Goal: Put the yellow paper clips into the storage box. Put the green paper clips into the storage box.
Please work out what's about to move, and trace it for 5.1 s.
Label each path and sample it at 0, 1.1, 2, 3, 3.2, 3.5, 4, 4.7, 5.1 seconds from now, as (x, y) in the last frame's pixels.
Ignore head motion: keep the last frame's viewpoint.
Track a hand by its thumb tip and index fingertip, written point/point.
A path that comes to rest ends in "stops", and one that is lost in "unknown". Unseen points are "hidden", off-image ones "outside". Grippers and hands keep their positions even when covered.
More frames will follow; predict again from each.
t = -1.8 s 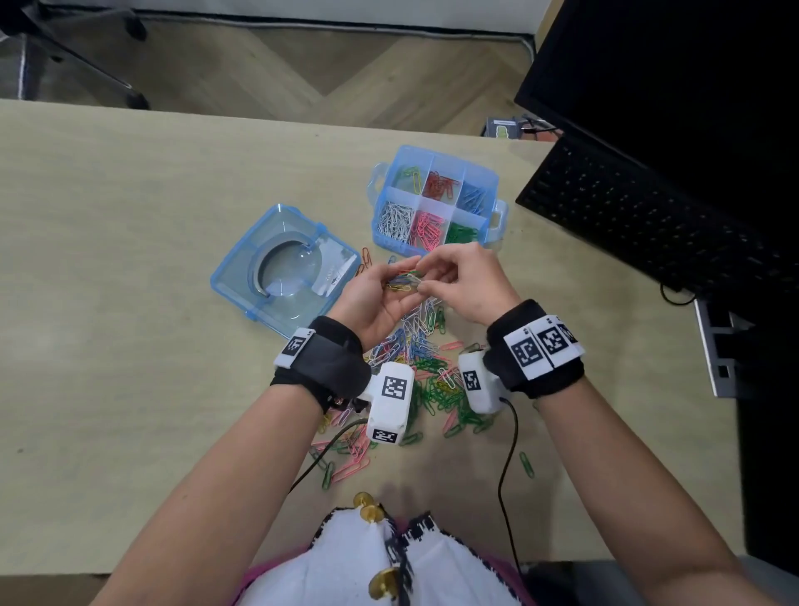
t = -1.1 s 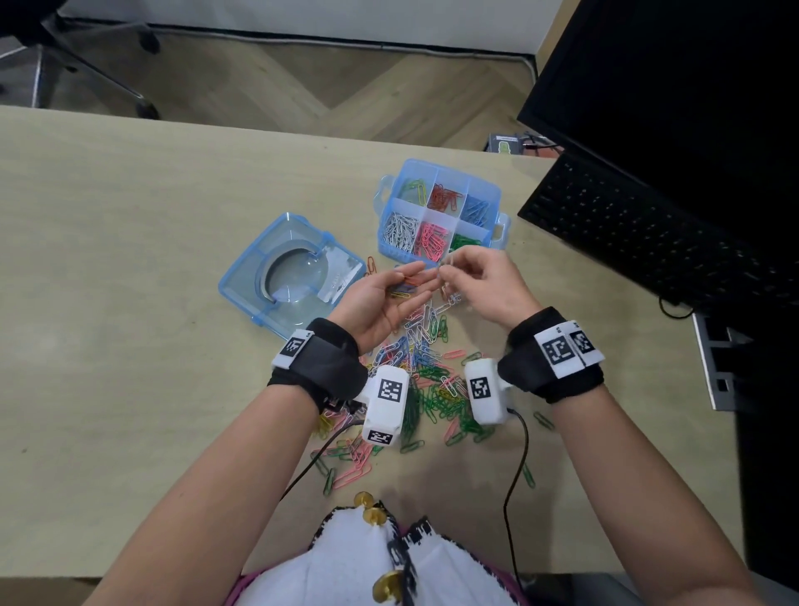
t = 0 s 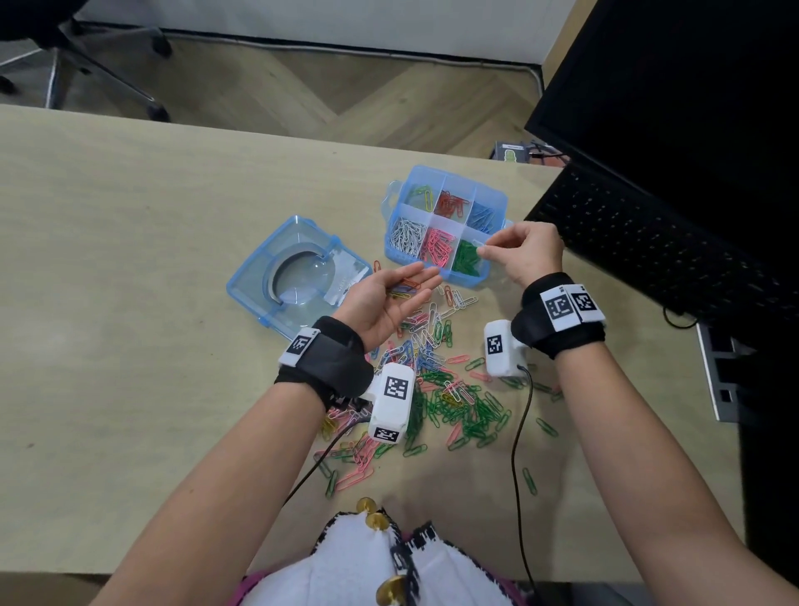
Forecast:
yellow paper clip: hidden hidden hidden (397, 252) (395, 253) (400, 250) (420, 207) hidden hidden
left hand: (407, 274)/(426, 268) (394, 286)/(420, 272) (395, 271)/(407, 267) (392, 259)/(389, 251) (387, 256)/(387, 249) (394, 257)/(393, 249) (410, 212)/(408, 206) (375, 277)/(372, 264) (349, 331)/(353, 321)
right hand: (478, 250)/(487, 246) (412, 283)/(411, 275) (452, 249)/(453, 248) (455, 210)/(447, 210) (500, 195)/(487, 197) (513, 196)/(501, 197) (489, 203)/(486, 199) (449, 197)/(451, 188) (523, 363)/(532, 349)

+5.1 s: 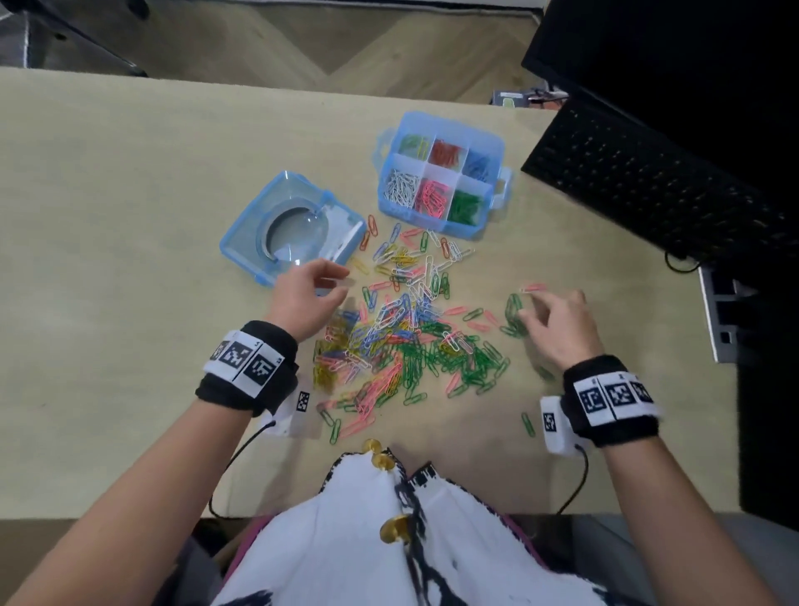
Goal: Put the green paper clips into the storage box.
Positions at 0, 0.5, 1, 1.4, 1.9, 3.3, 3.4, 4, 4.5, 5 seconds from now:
handful of mixed paper clips: hidden hidden hidden (450, 298) (395, 268) (392, 259) (394, 260) (390, 265) (392, 261) (384, 263)
left hand: (345, 284)/(348, 275) (369, 342)/(367, 307) (368, 336)/(367, 305) (382, 286)/(384, 286) (394, 239)/(418, 247) (405, 238)/(410, 243) (408, 242)/(413, 244) (414, 250)/(416, 254) (410, 240)/(409, 241) (387, 233)/(406, 245)
right hand: (521, 311)/(530, 298) (381, 365)/(427, 286) (424, 313)/(417, 309) (446, 282)/(443, 287) (405, 264)/(380, 249) (451, 232)/(456, 226) (446, 235)/(441, 235) (486, 214)/(486, 221) (494, 168)/(483, 170) (433, 225)/(427, 222)

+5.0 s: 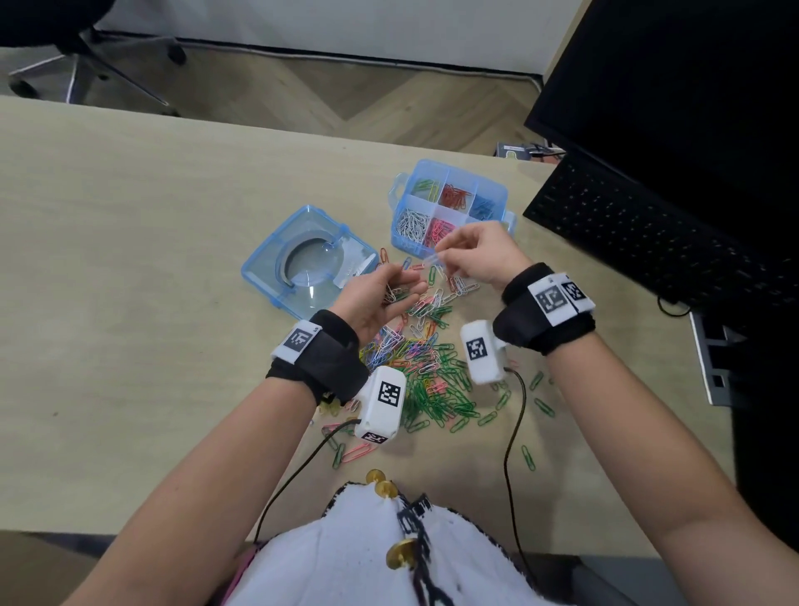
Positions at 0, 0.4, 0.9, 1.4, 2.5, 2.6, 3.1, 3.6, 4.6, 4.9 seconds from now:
handful of mixed paper clips: (396, 292) (385, 285) (392, 277) (396, 277) (394, 273) (389, 270) (385, 270) (386, 269) (403, 297) (398, 294)
few blue paper clips: hidden hidden hidden hidden hidden (447, 246) (438, 214) hidden hidden hidden
green paper clips: hidden hidden hidden hidden hidden hidden hidden hidden (415, 304) (437, 281)
left hand: (400, 265)/(417, 277) (383, 261)/(412, 273) (389, 252)/(412, 260) (390, 254)/(415, 261) (391, 255)/(422, 261) (389, 254)/(422, 257) (385, 254)/(416, 259) (382, 254)/(416, 258) (406, 279)/(429, 289) (402, 279)/(428, 282)
right hand: (443, 260)/(437, 257) (440, 212)/(436, 207) (388, 280)/(390, 259) (412, 265)/(411, 258) (416, 263)/(420, 265) (434, 235)/(436, 242) (434, 205)/(418, 207) (502, 180)/(489, 183) (421, 301)/(415, 290) (444, 284)/(423, 281)

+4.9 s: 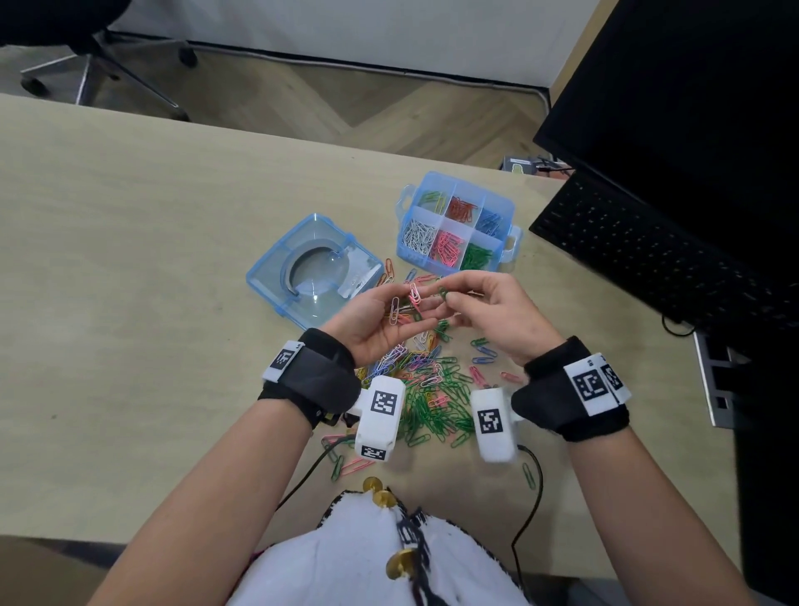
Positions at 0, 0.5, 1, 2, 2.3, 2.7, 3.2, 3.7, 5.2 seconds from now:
green paper clips: (443, 296) hidden hidden hidden (482, 284) (470, 281) (481, 245) (508, 243) hidden
pink paper clips: (415, 294) (415, 289) (411, 293) (460, 283) (474, 280) (456, 269) (455, 238) hidden hidden
left hand: (407, 292)/(433, 296) (409, 288)/(428, 290) (407, 291)/(427, 290) (426, 290)/(436, 294) (409, 283)/(418, 287) (409, 284)/(418, 289) (404, 282)/(414, 285) (413, 284)/(424, 288) (415, 276)/(434, 286)
right hand: (450, 299)/(430, 295) (411, 313)/(426, 308) (428, 299)/(425, 295) (454, 271)/(461, 281) (482, 262)/(463, 264) (461, 266)/(449, 263) (464, 230)/(461, 231) (501, 221)/(499, 227) (436, 226)/(434, 229)

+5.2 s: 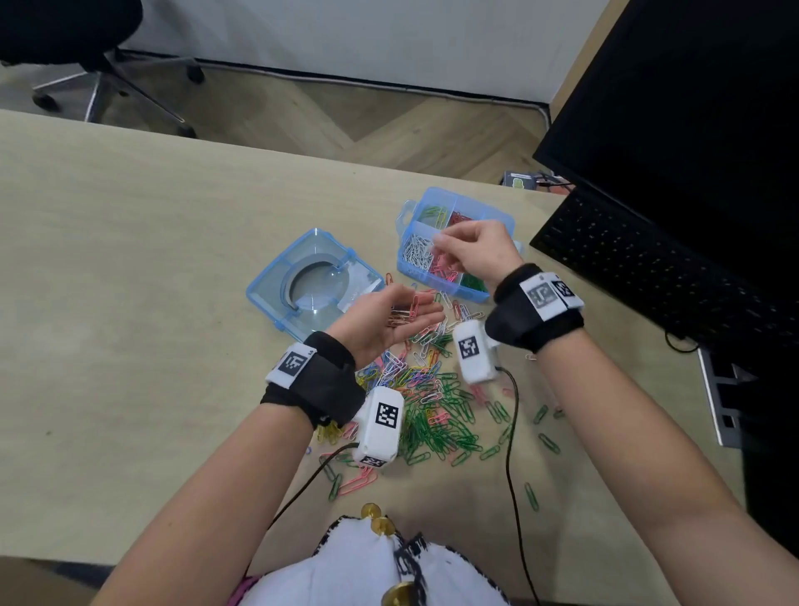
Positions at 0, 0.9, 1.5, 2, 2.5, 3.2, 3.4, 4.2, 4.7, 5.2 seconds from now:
handful of mixed paper clips: (404, 312) (397, 314) (395, 307) (394, 310) (401, 304) (408, 300) (405, 299) (402, 298) (401, 290) (400, 281)
yellow paper clip: hidden hidden hidden hidden hidden hidden hidden (436, 269) (426, 269) (395, 258)
left hand: (414, 292)/(434, 302) (399, 291)/(427, 301) (396, 282)/(424, 295) (392, 292)/(429, 301) (402, 285)/(432, 287) (405, 274)/(432, 284) (405, 271)/(433, 279) (401, 284)/(415, 269) (418, 265)/(421, 275) (400, 260)/(405, 264)
right hand: (436, 242)/(434, 245) (417, 308)/(421, 292) (407, 304)/(399, 285) (451, 270)/(451, 267) (454, 273)/(450, 271) (422, 291)/(420, 292) (419, 294)/(417, 287) (445, 265)/(441, 262) (448, 272)/(446, 273) (401, 284)/(401, 272)

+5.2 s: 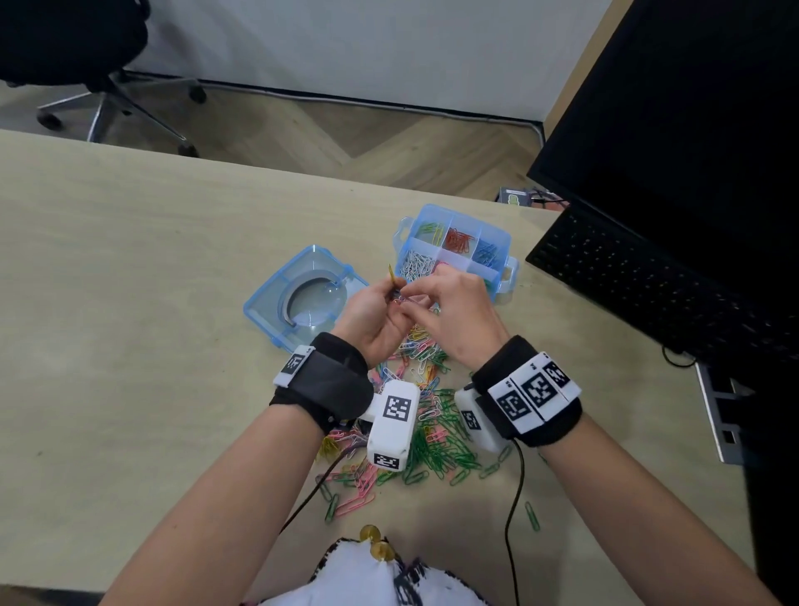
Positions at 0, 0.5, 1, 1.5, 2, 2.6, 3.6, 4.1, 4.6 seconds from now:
handful of mixed paper clips: (397, 297) (399, 313) (388, 317) (395, 325) (403, 307) hidden hidden hidden hidden
yellow paper clip: (392, 275) (398, 289) (383, 290) (421, 299) (439, 229) hidden hidden hidden hidden
blue paper clip: hidden hidden hidden hidden (408, 286) (409, 294) (417, 291) (485, 259) hidden
left hand: (397, 277)/(403, 281) (405, 287)/(405, 291) (387, 292)/(390, 296) (395, 295)/(414, 303) (410, 284)/(436, 280) (403, 282)/(424, 275) (411, 279)/(421, 274) (395, 312)/(414, 315) (402, 432)/(378, 372)
right hand: (398, 301)/(398, 289) (436, 274)/(439, 279) (438, 248)/(431, 248) (427, 297)/(427, 300) (445, 226)/(439, 215) (419, 290)/(414, 288) (417, 296)/(419, 299) (490, 257)/(490, 262) (504, 415)/(511, 399)

